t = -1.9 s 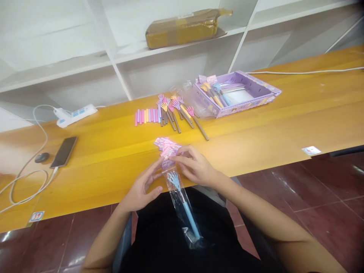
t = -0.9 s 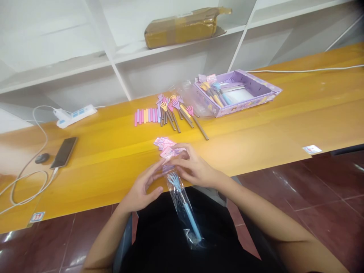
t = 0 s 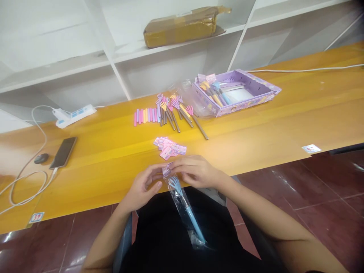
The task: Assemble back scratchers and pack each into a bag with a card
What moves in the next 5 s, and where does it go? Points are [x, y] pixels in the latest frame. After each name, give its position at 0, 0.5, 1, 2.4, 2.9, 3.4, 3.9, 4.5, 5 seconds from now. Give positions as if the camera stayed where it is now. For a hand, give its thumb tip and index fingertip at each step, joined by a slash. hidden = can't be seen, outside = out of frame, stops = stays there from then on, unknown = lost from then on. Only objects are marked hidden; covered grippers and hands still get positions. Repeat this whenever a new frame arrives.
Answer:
blue back scratcher in clear bag with card: [184, 206] [183, 205] [183, 204] [191, 174] [240, 59] [216, 94] stops
left hand: [161, 182]/[166, 168] [161, 174]/[162, 171] [161, 173]/[158, 170] [143, 172]/[145, 159] [147, 170]/[149, 160] [151, 170]/[153, 162] [158, 173]/[160, 167] [129, 117]/[130, 115] [133, 122]/[130, 118]
right hand: [183, 172]/[169, 174] [181, 180]/[169, 184] [180, 178]/[167, 182] [187, 191]/[187, 189] [230, 73]/[235, 67] [220, 98]/[223, 94] [223, 96]/[223, 94] [194, 106]/[193, 106] [190, 118]/[194, 118]

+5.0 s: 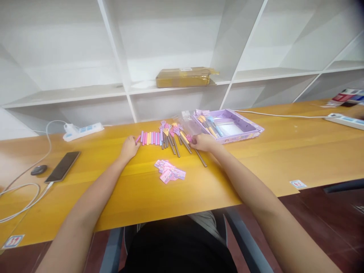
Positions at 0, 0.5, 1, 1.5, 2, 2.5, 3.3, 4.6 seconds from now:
pink telescopic back scratcher: [198, 152] [199, 148] [190, 142] [180, 136] [178, 134] [176, 132] [164, 123] [164, 127]
pink handle sleeve: [138, 139] [143, 136] [151, 143] [154, 144] [151, 142] [151, 141] [145, 141] [150, 142]
left hand: [138, 142]/[136, 138] [146, 140]/[147, 142] [151, 144]/[152, 145] [153, 146]/[155, 145] [151, 143]/[153, 143] [150, 143]/[151, 143] [147, 143]/[148, 144] [149, 145]/[151, 146]

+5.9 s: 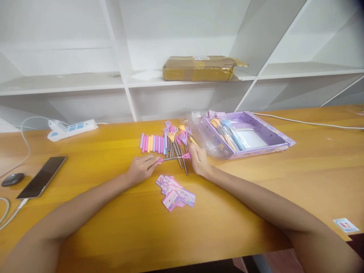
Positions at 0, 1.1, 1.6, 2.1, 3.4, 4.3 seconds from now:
pink telescopic back scratcher: [173, 158] [172, 157] [166, 143] [168, 122] [170, 126] [167, 154]
pink handle sleeve: [158, 161] [160, 159] [147, 145] [102, 127] [128, 132] [157, 155]
left hand: [159, 162]/[161, 160] [159, 162]/[161, 158] [145, 145]/[147, 145] [106, 127]/[107, 128] [122, 134]/[129, 132] [157, 157]/[158, 156]
right hand: [191, 145]/[192, 156] [179, 155]/[180, 153] [188, 141]/[183, 142] [228, 117]/[226, 121] [213, 121]/[210, 123] [175, 153]/[174, 155]

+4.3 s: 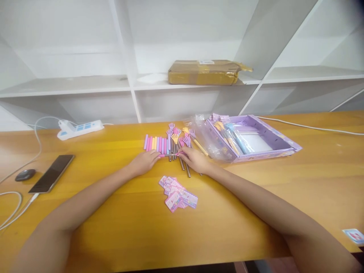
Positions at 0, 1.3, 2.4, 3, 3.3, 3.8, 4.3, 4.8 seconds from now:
pink telescopic back scratcher: [171, 155] [180, 128] [175, 131] [170, 157] [170, 158] [170, 150] [178, 119] [184, 119]
pink handle sleeve: [160, 155] [120, 133] [134, 137] [161, 159] [160, 159] [157, 153] [108, 126] [117, 129]
left hand: [160, 157]/[161, 157] [122, 134]/[120, 137] [134, 137]/[133, 139] [162, 160]/[162, 160] [162, 160]/[160, 161] [156, 154]/[152, 156] [115, 126]/[104, 131] [119, 130]/[116, 130]
right hand: [178, 154]/[177, 156] [238, 124]/[236, 125] [221, 124]/[216, 125] [181, 155]/[177, 157] [180, 156]/[176, 158] [183, 147]/[181, 145] [245, 111]/[244, 111] [254, 108]/[254, 107]

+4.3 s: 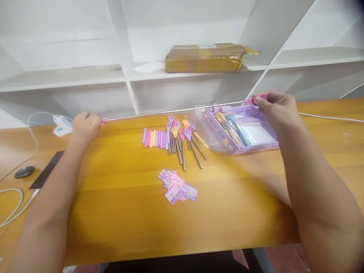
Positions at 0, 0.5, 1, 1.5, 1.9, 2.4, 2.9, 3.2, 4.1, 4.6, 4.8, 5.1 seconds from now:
pink telescopic back scratcher: [176, 111] [183, 111] [179, 113] [171, 147] [168, 150] [168, 150] [160, 140] [166, 146] [168, 146] [175, 147] [176, 151] [174, 154]
pink handle sleeve: [104, 121] [114, 123] [114, 125] [158, 150] [156, 153] [156, 154] [151, 147] [156, 150] [157, 150] [164, 159] [166, 165] [161, 167]
clear plastic bag: hidden hidden hidden hidden hidden hidden hidden hidden hidden [195, 122] [149, 136] [134, 162]
left hand: [111, 120]/[100, 126] [116, 125]/[112, 125] [115, 125]/[112, 125] [156, 150]/[156, 150] [159, 155]/[160, 152] [159, 155]/[157, 157] [155, 146]/[153, 150] [157, 152]/[156, 154] [157, 152]/[160, 147] [170, 162]/[174, 159] [173, 168]/[177, 164] [169, 164]/[173, 168]
right hand: [248, 100]/[247, 100] [258, 97]/[258, 95] [241, 106]/[250, 102] [183, 144]/[186, 142] [178, 154]/[179, 148] [177, 154]/[180, 145] [182, 147]/[179, 148] [194, 135]/[194, 136] [215, 133]/[214, 134] [202, 127]/[196, 125] [181, 155]/[175, 156] [179, 160]/[175, 163]

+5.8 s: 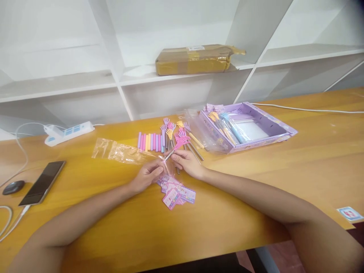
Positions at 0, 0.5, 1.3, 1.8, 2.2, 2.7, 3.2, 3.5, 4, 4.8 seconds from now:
pink telescopic back scratcher: [169, 154] [204, 125] [173, 152] [172, 150] [171, 153] [171, 155] [168, 158] [158, 152] [145, 158] [135, 154]
pink handle sleeve: [177, 155] [194, 142] hidden hidden hidden hidden hidden [172, 155] [163, 161] [150, 165]
clear plastic bag: [130, 154] [124, 150] [117, 150] [132, 153] [136, 153] [137, 154] [143, 155] [134, 150] [128, 155] [133, 152]
left hand: [163, 168]/[163, 175] [149, 154]/[151, 159] [140, 149]/[140, 152] [146, 149]/[144, 148] [151, 152]/[148, 151] [153, 154]/[152, 153] [158, 160]/[158, 157] [146, 150]/[147, 150] [156, 158]/[158, 158] [163, 168]/[166, 175]
right hand: [171, 156]/[166, 158] [202, 129]/[195, 132] [175, 155]/[173, 152] [176, 153]/[173, 151] [175, 154]/[170, 151] [173, 156]/[169, 150] [171, 159]/[167, 148] [175, 160]/[178, 162] [171, 164]/[169, 162] [167, 173]/[163, 160]

